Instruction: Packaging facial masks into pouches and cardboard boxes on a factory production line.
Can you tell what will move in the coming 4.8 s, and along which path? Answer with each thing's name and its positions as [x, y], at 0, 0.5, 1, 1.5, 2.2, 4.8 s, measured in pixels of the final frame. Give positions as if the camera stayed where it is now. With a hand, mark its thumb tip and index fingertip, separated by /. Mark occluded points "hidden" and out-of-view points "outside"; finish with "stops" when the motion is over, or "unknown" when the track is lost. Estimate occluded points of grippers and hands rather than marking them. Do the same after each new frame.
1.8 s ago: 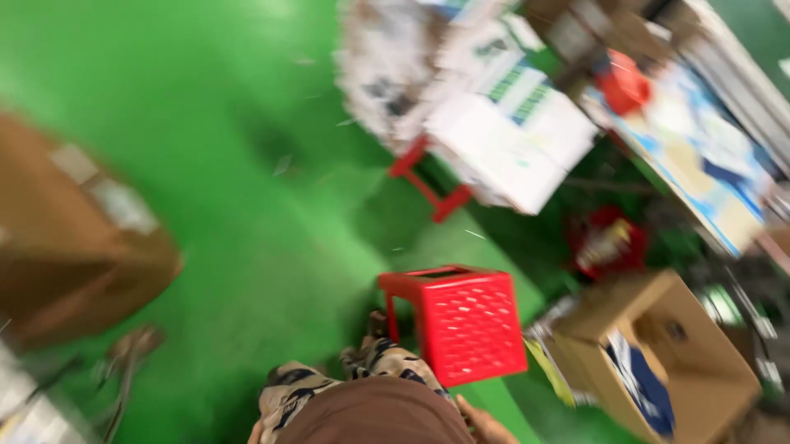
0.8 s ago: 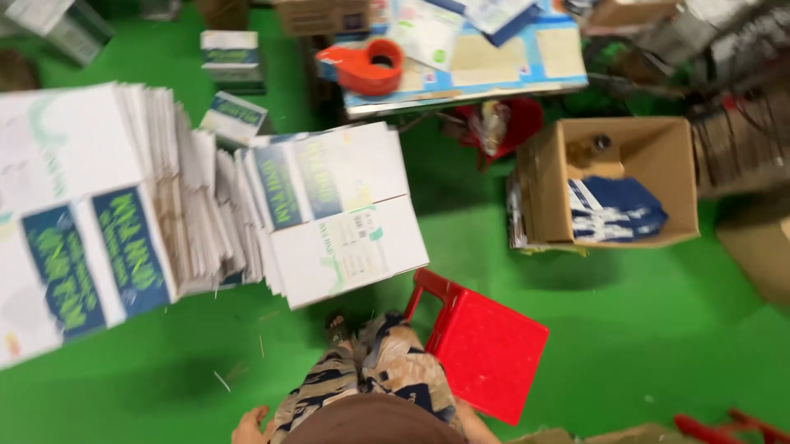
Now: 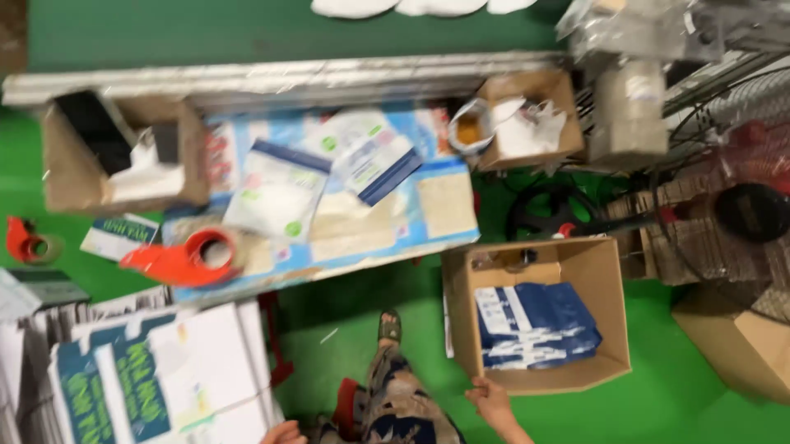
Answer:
loose bunch of white masks: [525, 127] [525, 127] [513, 84] [509, 88] [524, 84] [520, 73]
left hand: [313, 422]/[305, 407] [368, 293]/[357, 279] [360, 195]/[351, 183] [503, 80]/[483, 64] [519, 9]/outside unknown
right hand: [468, 391]/[472, 382] [493, 266]/[498, 268] [492, 83]/[497, 48] [525, 58]/[528, 48] [535, 66]/[542, 77] unknown

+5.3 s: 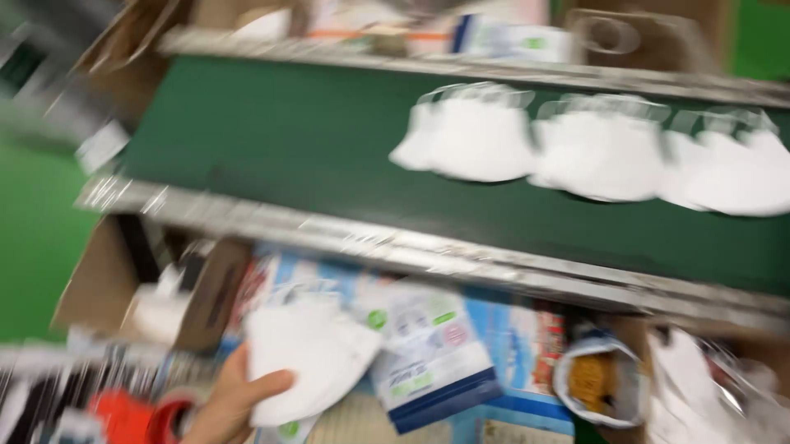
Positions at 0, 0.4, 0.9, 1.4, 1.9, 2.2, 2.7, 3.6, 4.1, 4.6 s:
stack of white masks: [309, 358] [293, 434] outside outside outside outside outside outside outside outside
white and blue mask pouch: [290, 425] [290, 425] [290, 425] [290, 425] [290, 425] [290, 425] [268, 384] [257, 363] stops
white and blue mask pouch: [428, 355] [428, 355] [428, 355] [428, 355] [428, 355] [428, 355] [428, 355] [422, 354] [436, 374] [411, 369]
left hand: [287, 373]/[282, 330] [306, 442]/[298, 388] outside outside outside outside [336, 437]/[328, 389] [434, 435]/[431, 432] outside outside

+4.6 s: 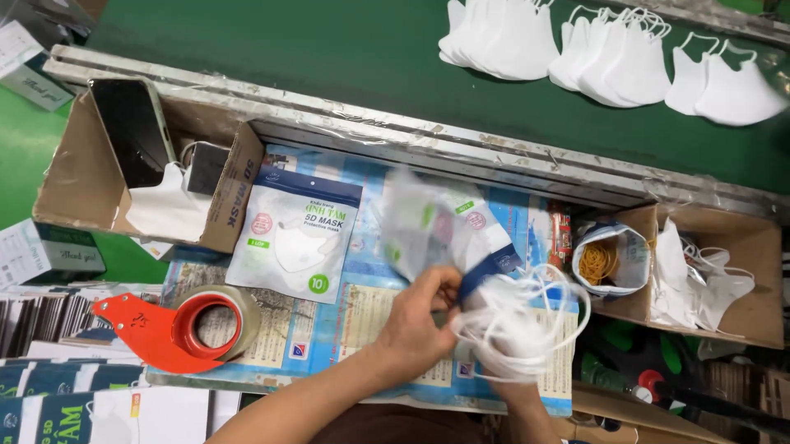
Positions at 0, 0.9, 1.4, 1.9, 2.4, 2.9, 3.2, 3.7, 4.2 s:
stack of white masks: [516, 321] [479, 351] hidden hidden hidden hidden hidden hidden hidden
stack of white masks: [500, 37] [500, 37] [500, 37] [500, 37] [500, 37] [496, 26] [434, 125] [463, 351] [444, 347]
white and blue mask pouch: [447, 241] [422, 352] [446, 345] [451, 345] [358, 287] [303, 238] [296, 233] stops
left hand: [462, 313]/[461, 282] [459, 342]/[468, 339] [466, 353]/[458, 322] [448, 316]/[434, 312] [351, 257]/[315, 217] [294, 224]/[286, 198] [379, 225]/[347, 169] [408, 344]/[426, 312] [442, 381]/[451, 344]
right hand: [471, 337]/[471, 317] [449, 375]/[444, 353] [476, 347]/[471, 330] [481, 365]/[487, 359] [440, 255]/[445, 238] [469, 59]/[491, 17] [474, 161]/[467, 122] [451, 364]/[460, 329] [453, 370]/[450, 335]

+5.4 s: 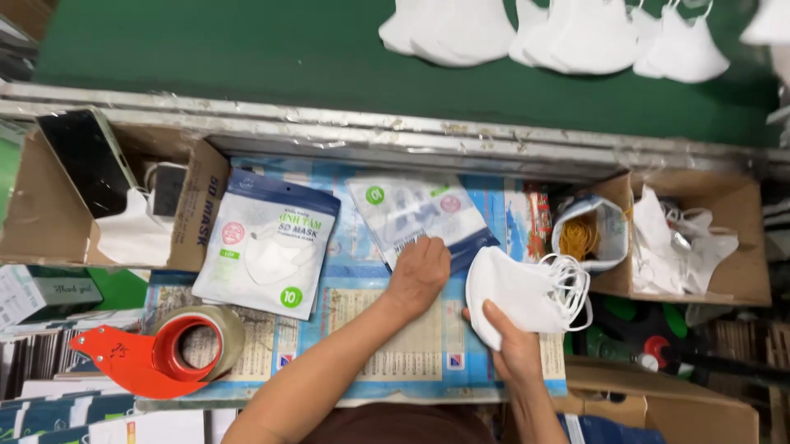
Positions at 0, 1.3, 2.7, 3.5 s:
stack of white masks: [525, 294] [478, 348] hidden hidden
stack of white masks: [447, 31] [447, 31] outside [411, 287]
white and blue mask pouch: [422, 220] [447, 349] [280, 235] [255, 229]
left hand: [441, 267]/[441, 263] [464, 369]/[468, 307] [279, 214]/[253, 178] [421, 328]/[425, 278]
right hand: [489, 301]/[493, 278] [494, 356]/[482, 336] [489, 71]/outside [452, 341]/[455, 278]

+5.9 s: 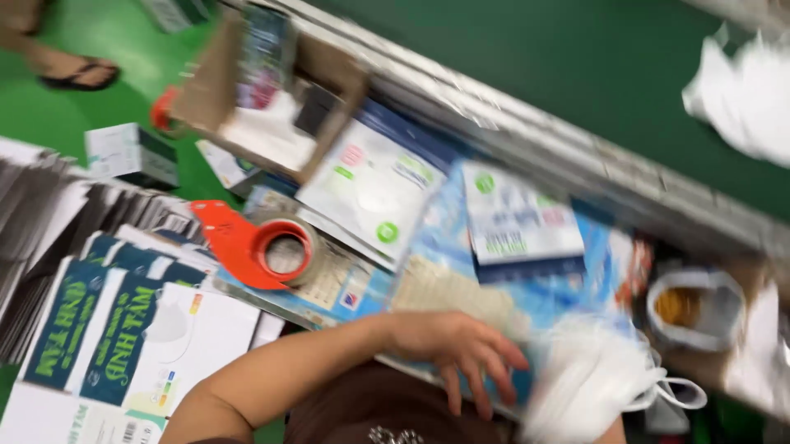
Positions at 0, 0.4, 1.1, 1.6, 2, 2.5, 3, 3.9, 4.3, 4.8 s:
stack of white masks: hidden [494, 347] [594, 336] [564, 317] [590, 377] hidden hidden hidden hidden hidden
white and blue mask pouch: [521, 222] [521, 222] [517, 227] [554, 243] [558, 260] [505, 334] [515, 350] [383, 201] [352, 203] [352, 203]
white and blue printed carton: [154, 364] [154, 364] [154, 364] [154, 364] [154, 364] [154, 364] [154, 364] [154, 364] [175, 405] [154, 430]
left hand: [480, 388]/[491, 372] [476, 363]/[493, 337] [515, 282]/[516, 277] [547, 263]/[548, 260] [576, 345]/[579, 316] [553, 393]/[561, 354] [535, 343]/[525, 333] [380, 167]/[353, 118] [93, 373]/[24, 375] [49, 427]/[7, 439]

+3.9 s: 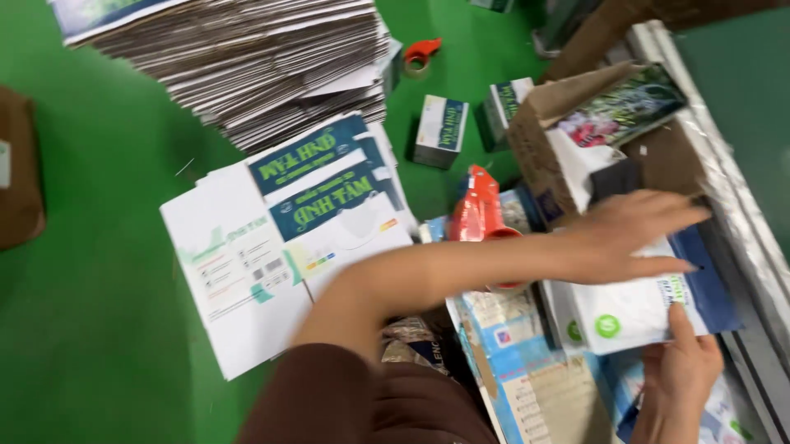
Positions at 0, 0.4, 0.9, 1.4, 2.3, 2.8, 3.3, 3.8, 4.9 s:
white and blue mask pouch: [648, 290] [641, 272] stops
white and blue printed carton: [296, 265] [310, 262] [307, 268] [218, 232] [274, 196] [267, 229] [307, 202] [313, 214] [295, 276]
large orange tape dispenser: [481, 222] [481, 222] [481, 222] [481, 222] [481, 222] [481, 222] [481, 222] [512, 193] [347, 222]
left hand: [667, 263]/[685, 210] [282, 189]/[246, 150] [241, 199]/[212, 180] [199, 233]/[194, 172] [163, 178]/[195, 103] [292, 229]/[285, 193] [316, 119]/[283, 114] [297, 122]/[266, 145] [178, 55]/[198, 81]
right hand: [678, 310]/[673, 310] [675, 359]/[687, 343] [361, 323]/[368, 301] [360, 244]/[364, 202] [414, 202]/[387, 129] [330, 244]/[321, 188] [412, 242]/[422, 209] [531, 247]/[526, 225] [377, 278]/[403, 203]

